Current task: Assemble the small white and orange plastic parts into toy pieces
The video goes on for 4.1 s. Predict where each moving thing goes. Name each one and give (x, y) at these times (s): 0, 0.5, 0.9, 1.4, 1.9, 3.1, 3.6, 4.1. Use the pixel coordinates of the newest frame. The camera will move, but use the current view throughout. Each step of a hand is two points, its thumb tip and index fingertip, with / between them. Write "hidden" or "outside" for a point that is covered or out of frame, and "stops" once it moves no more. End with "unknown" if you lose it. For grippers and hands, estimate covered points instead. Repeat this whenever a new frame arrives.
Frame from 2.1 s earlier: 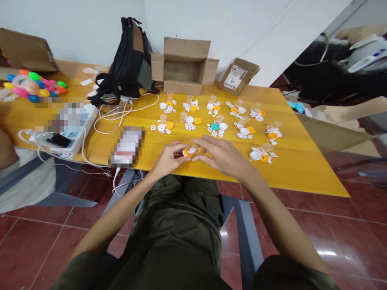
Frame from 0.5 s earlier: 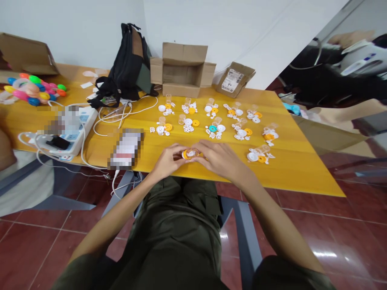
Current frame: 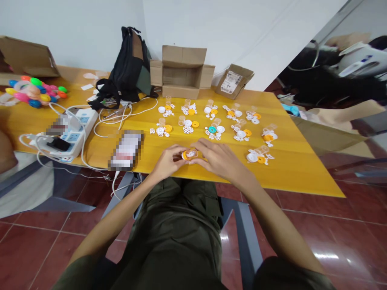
left hand: (193, 161)/(192, 153) (193, 161)/(192, 154) (193, 161)/(192, 154) (192, 161)/(191, 154) (191, 160)/(190, 150) (187, 152)/(188, 148) (185, 149)/(185, 147) (186, 150)/(187, 145)
right hand: (187, 158)/(191, 151) (188, 157)/(190, 152) (188, 158)/(188, 152) (187, 155)/(193, 156) (188, 162)/(192, 165) (182, 161)/(184, 159) (183, 158)/(186, 159) (192, 147)/(189, 150)

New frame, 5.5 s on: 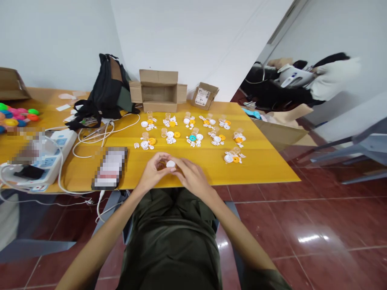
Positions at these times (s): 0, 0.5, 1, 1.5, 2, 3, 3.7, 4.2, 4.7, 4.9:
clear capsule toy with orange and white cap: (171, 165) (228, 145) (247, 140) (259, 137) stops
white plastic disc: (229, 159) (229, 159) (229, 159) (229, 159) (229, 159) (225, 156) (180, 161) stops
left hand: (176, 168)/(170, 159) (177, 170)/(174, 169) (176, 171)/(174, 174) (174, 170)/(173, 174) (175, 170)/(172, 174) (176, 169)/(173, 173) (169, 163)/(169, 161) (172, 165)/(172, 158) (174, 167)/(177, 158) (174, 166)/(177, 160)
right hand: (174, 171)/(166, 161) (219, 147)/(221, 141) unknown

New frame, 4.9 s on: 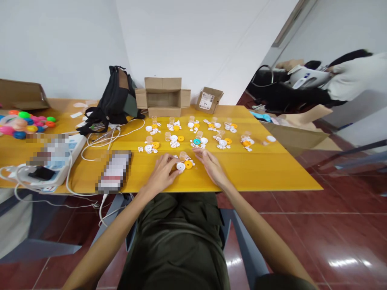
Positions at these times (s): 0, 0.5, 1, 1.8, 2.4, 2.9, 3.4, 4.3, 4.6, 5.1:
white plastic disc: (181, 167) (181, 167) (181, 167) (181, 167) (181, 167) (181, 167) (181, 167) (183, 167) (182, 166) (177, 159)
small clear plastic cup: (183, 156) (183, 156) (183, 155) (202, 156) (194, 149) (180, 150) stops
small white patterned tile: hidden (176, 164) (174, 162) (172, 166) (169, 166) (169, 163) (168, 161) (169, 165) (168, 163) (166, 162)
left hand: (178, 170)/(181, 164) (175, 169)/(177, 168) (170, 167)/(173, 168) (172, 171)/(176, 166) (172, 171)/(176, 167) (169, 166)/(173, 165) (170, 164)/(168, 161) (176, 165)/(177, 161) (182, 169)/(181, 165) (177, 161)/(177, 159)
right hand: (203, 152)/(193, 154) (192, 163)/(188, 163) (184, 159)/(182, 155) (199, 159)/(198, 156) (189, 154)/(187, 151) (180, 156)/(178, 150) (184, 157)/(181, 160) (188, 168)/(188, 163) (186, 169)/(188, 164) (187, 168)/(189, 167)

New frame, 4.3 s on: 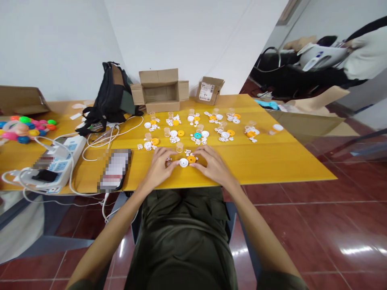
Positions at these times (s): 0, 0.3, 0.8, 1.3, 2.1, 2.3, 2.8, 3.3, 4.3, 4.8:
white plastic disc: (184, 163) (183, 162) (178, 155) (175, 153) (177, 158) hidden hidden hidden (176, 156) hidden
orange plastic disc: (192, 160) (192, 160) (190, 162) (190, 162) (190, 162) (190, 162) (187, 160) (185, 157) (190, 169) (190, 169)
tiny white plastic peg: hidden hidden hidden hidden (204, 157) (203, 162) (200, 165) (190, 169) hidden hidden
left hand: (177, 161)/(178, 156) (183, 165)/(182, 161) (178, 157)/(177, 155) (176, 154)/(176, 154) (181, 163)/(184, 156) (189, 167)/(191, 167) (184, 159)/(186, 162) (181, 157)/(181, 160) (188, 172)/(190, 174) (189, 171)/(190, 172)
right hand: (190, 163)/(189, 159) (188, 164)/(190, 160) (188, 164)/(190, 162) (190, 164)/(191, 160) (205, 156)/(204, 160) (204, 161)/(202, 164) (200, 165)/(198, 168) (195, 168)/(192, 169) (201, 169)/(197, 172) (200, 167)/(195, 168)

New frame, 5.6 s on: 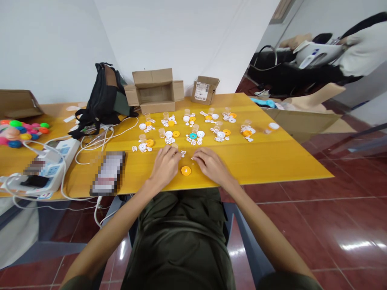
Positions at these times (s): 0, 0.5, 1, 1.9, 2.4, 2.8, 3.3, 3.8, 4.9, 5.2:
tiny white plastic peg: (192, 159) (194, 157) (183, 162) (189, 169) hidden hidden hidden hidden hidden hidden
left hand: (176, 158)/(183, 159) (182, 157)/(183, 160) (179, 160)/(182, 166) (186, 174)/(188, 167) stops
right hand: (194, 157)/(190, 163) (195, 156)/(194, 160) (185, 162)/(181, 162) (191, 169)/(189, 172) (191, 171)/(184, 174) (193, 174)/(187, 176) (196, 172)/(187, 173) (194, 159)/(190, 162) (194, 159)/(190, 163) (194, 157)/(193, 162)

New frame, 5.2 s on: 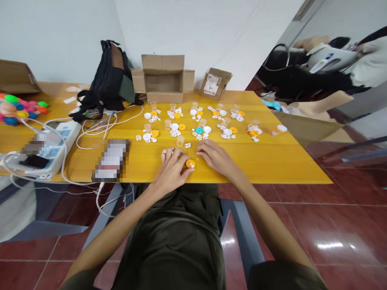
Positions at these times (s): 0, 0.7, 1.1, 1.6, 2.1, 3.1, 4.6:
right hand: (198, 152)/(196, 156) (199, 152)/(195, 156) (198, 153)/(199, 158) (194, 160)/(192, 164) (194, 161)/(188, 164) (195, 160)/(190, 166) (200, 159)/(197, 163)

